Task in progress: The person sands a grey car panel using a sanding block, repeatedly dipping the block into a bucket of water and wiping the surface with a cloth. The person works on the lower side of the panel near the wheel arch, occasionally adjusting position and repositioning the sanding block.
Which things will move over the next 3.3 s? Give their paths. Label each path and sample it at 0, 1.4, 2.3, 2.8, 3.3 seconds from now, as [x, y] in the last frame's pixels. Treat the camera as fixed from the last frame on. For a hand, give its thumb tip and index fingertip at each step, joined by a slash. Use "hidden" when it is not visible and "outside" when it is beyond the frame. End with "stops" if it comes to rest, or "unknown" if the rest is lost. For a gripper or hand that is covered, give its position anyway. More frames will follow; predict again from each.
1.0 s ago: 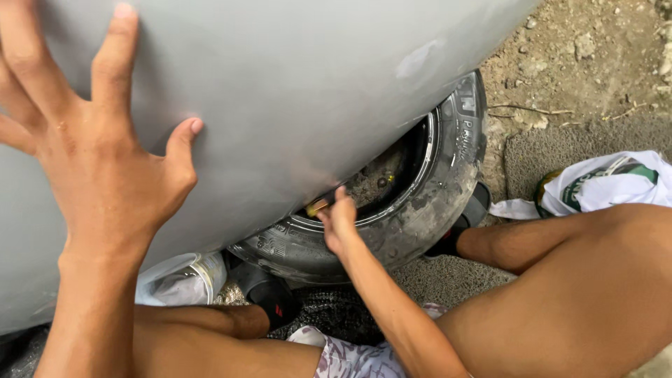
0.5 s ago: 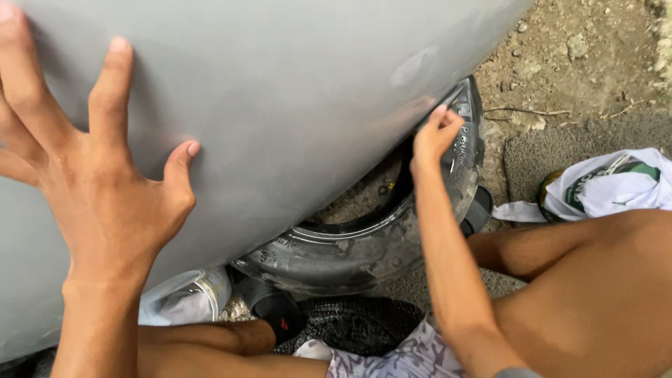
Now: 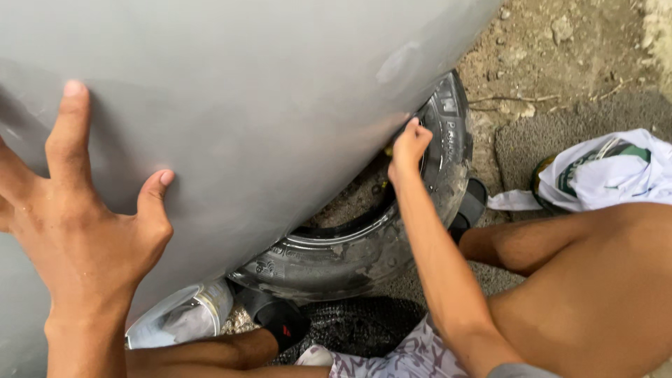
black sanding block with yellow sandpaper: [398, 140] outside [332, 124] [347, 55] outside
grey wet cloth: [192, 323] [192, 323] [192, 323] [192, 323] [174, 307]
left hand: [160, 194]/[83, 123] [156, 180]/[79, 104] [67, 179]/outside outside [203, 296]/[187, 271]
right hand: [412, 120]/[409, 127] outside [314, 139]/[352, 123] [346, 90]/[356, 78] outside

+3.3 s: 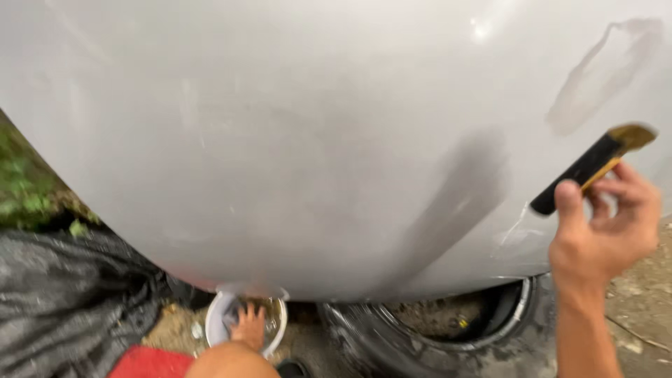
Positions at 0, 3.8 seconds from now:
black sanding block with yellow sandpaper: [590, 170] outside
right hand: [561, 180]/[597, 182] outside

